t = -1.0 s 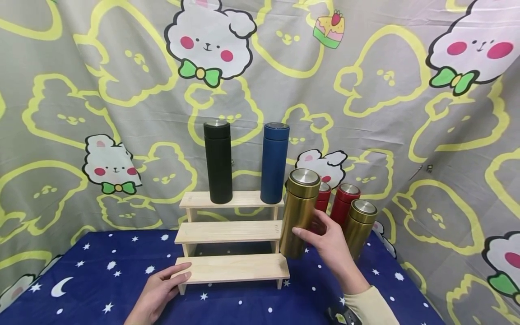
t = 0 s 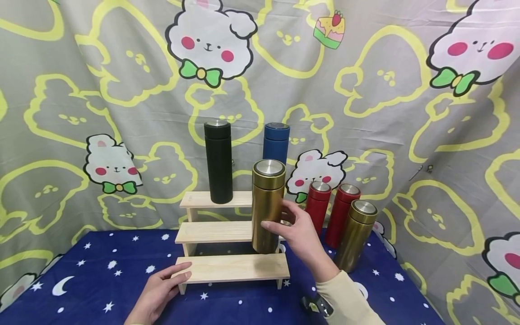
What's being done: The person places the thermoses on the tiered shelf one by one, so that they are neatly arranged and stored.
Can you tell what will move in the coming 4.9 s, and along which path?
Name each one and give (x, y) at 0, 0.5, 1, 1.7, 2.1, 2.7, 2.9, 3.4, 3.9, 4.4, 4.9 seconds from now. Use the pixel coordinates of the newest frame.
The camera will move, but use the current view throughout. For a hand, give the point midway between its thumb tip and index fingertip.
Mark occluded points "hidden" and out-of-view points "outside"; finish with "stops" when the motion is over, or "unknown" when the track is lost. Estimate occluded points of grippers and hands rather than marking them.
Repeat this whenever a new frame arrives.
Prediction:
gold thermos: (267, 208) (256, 204) (244, 204) (224, 196) (216, 193) (215, 195) (214, 197) stops
right hand: (269, 211) (258, 208) (245, 207) (225, 200) (217, 196) (216, 197) (216, 197) (215, 198) (223, 203) (238, 213) (249, 222)

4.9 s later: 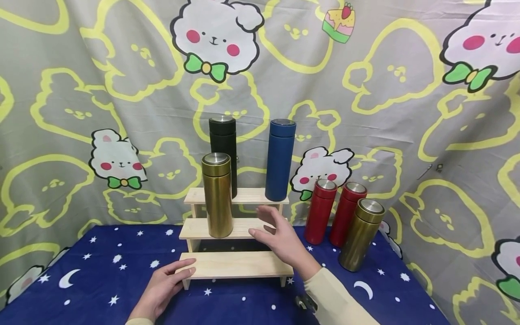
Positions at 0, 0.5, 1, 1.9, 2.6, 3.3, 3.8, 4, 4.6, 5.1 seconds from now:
right hand: (254, 219) (280, 224) (304, 233) (338, 247) (364, 253) (375, 245) (370, 242) (368, 241) (361, 242) unknown

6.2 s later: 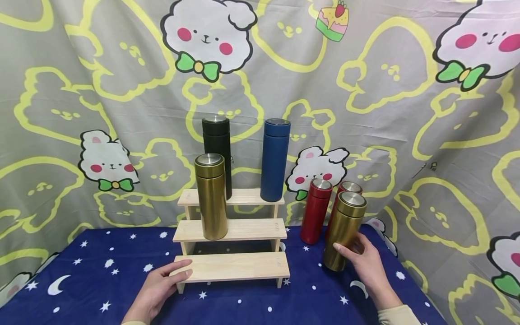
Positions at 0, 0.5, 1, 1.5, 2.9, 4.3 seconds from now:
gold thermos: (344, 232) (337, 229) (330, 226) (322, 222) (302, 203) (281, 194)
right hand: (344, 237) (337, 235) (330, 232) (322, 229) (302, 210) (281, 199)

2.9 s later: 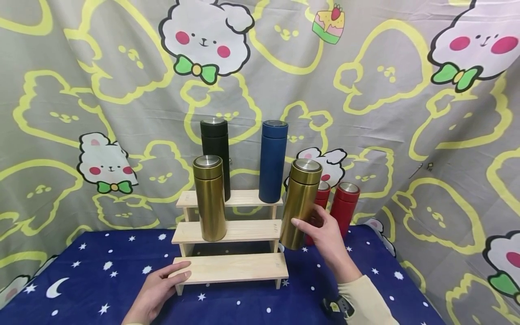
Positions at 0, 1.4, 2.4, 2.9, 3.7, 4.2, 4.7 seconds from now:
gold thermos: (300, 204) (279, 195) (272, 197) stops
right hand: (300, 211) (279, 200) (273, 202) (278, 205) (293, 216) (302, 225) (317, 225)

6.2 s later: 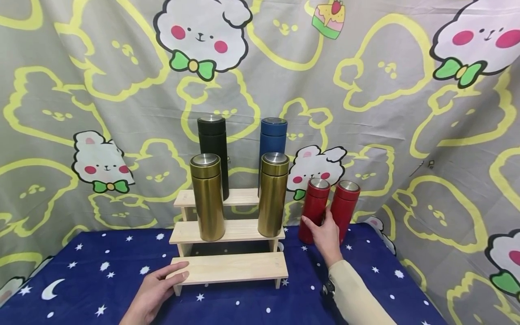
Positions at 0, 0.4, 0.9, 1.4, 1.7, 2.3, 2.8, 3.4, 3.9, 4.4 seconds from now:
red thermos: (314, 210) (313, 210) (313, 212) (313, 213) (314, 215) (316, 219) (321, 223) (326, 229) (328, 235) (327, 235)
right hand: (314, 212) (317, 212) (317, 212) (317, 214) (319, 216) (319, 219) (325, 223) (330, 228) (333, 233) (332, 233)

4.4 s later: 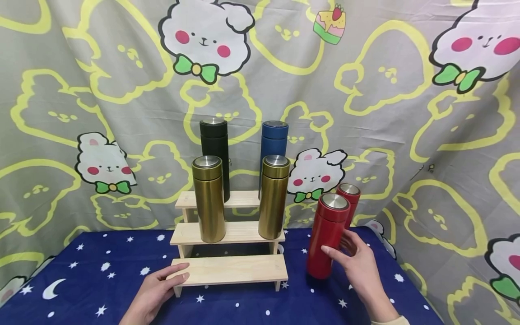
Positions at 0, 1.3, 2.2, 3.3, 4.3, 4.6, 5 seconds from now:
red thermos: (327, 237) (309, 238) (293, 238) (264, 237) (241, 238) (233, 237) (223, 238)
right hand: (332, 236) (314, 239) (297, 240) (269, 239) (246, 240) (238, 238) (228, 239)

